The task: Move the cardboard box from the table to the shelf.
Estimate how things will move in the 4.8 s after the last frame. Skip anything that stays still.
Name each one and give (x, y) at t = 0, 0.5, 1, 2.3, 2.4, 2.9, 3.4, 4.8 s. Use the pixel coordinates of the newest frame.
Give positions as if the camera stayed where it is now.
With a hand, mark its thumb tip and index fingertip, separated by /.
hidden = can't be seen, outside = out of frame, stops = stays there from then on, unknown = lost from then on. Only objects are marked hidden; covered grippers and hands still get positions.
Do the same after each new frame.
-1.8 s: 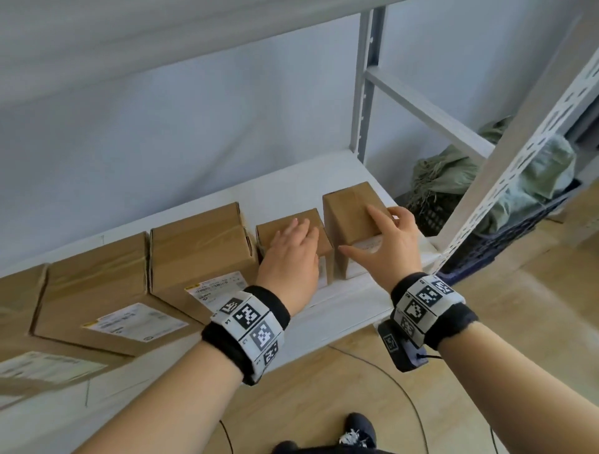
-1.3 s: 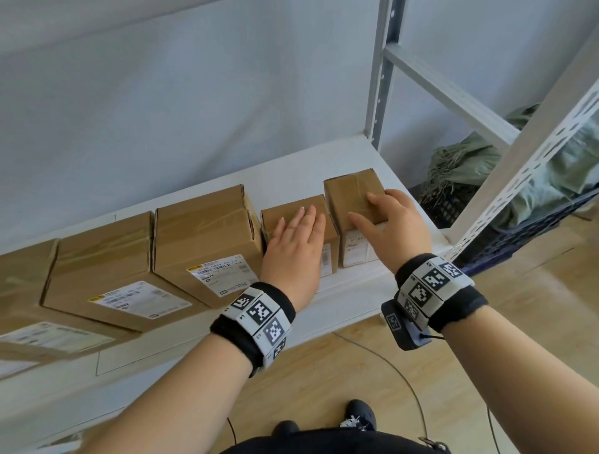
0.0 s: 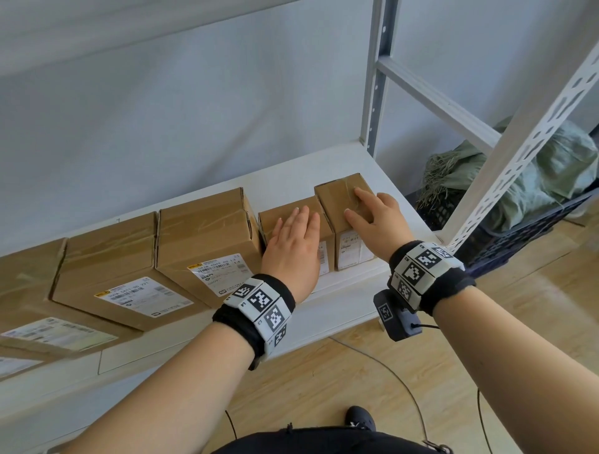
left hand: (312, 241)/(314, 204) (317, 229)/(319, 194) (219, 232)/(232, 219) outside outside outside outside outside
right hand: (348, 210)/(357, 186) (347, 191)/(352, 173) (278, 203)/(268, 200) outside outside outside outside outside

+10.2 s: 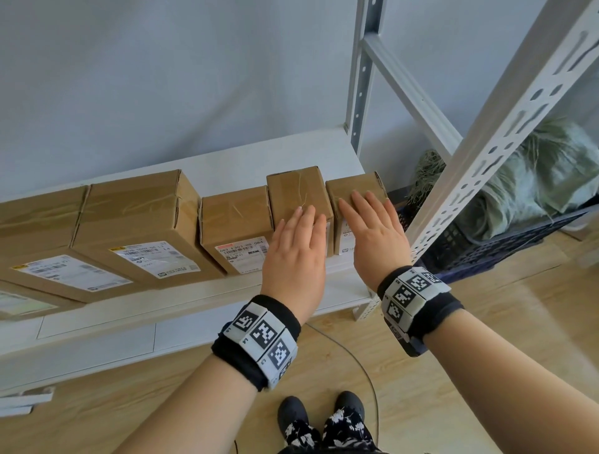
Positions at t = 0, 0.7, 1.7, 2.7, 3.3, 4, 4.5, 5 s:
left hand: (314, 259)/(318, 222) (254, 249)/(253, 217) (189, 257)/(171, 221) (56, 269)/(47, 229) outside outside outside outside
right hand: (361, 234)/(342, 196) (303, 238)/(284, 215) (248, 258)/(228, 230) (110, 263)/(94, 224) (18, 289)/outside outside outside outside

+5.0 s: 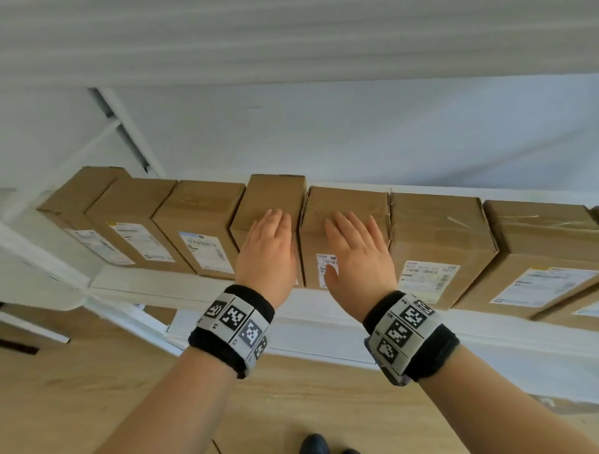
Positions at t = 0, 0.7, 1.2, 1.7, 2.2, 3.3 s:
left hand: (290, 238)/(287, 204) (223, 216)/(226, 190) (203, 232)/(206, 200) (142, 227)/(143, 196) (116, 208)/(123, 184) (43, 215)/(60, 188)
right hand: (330, 265)/(330, 224) (253, 249)/(253, 204) (239, 249)/(242, 213) (171, 244)/(180, 203) (147, 231)/(158, 192) (77, 233)/(84, 191)

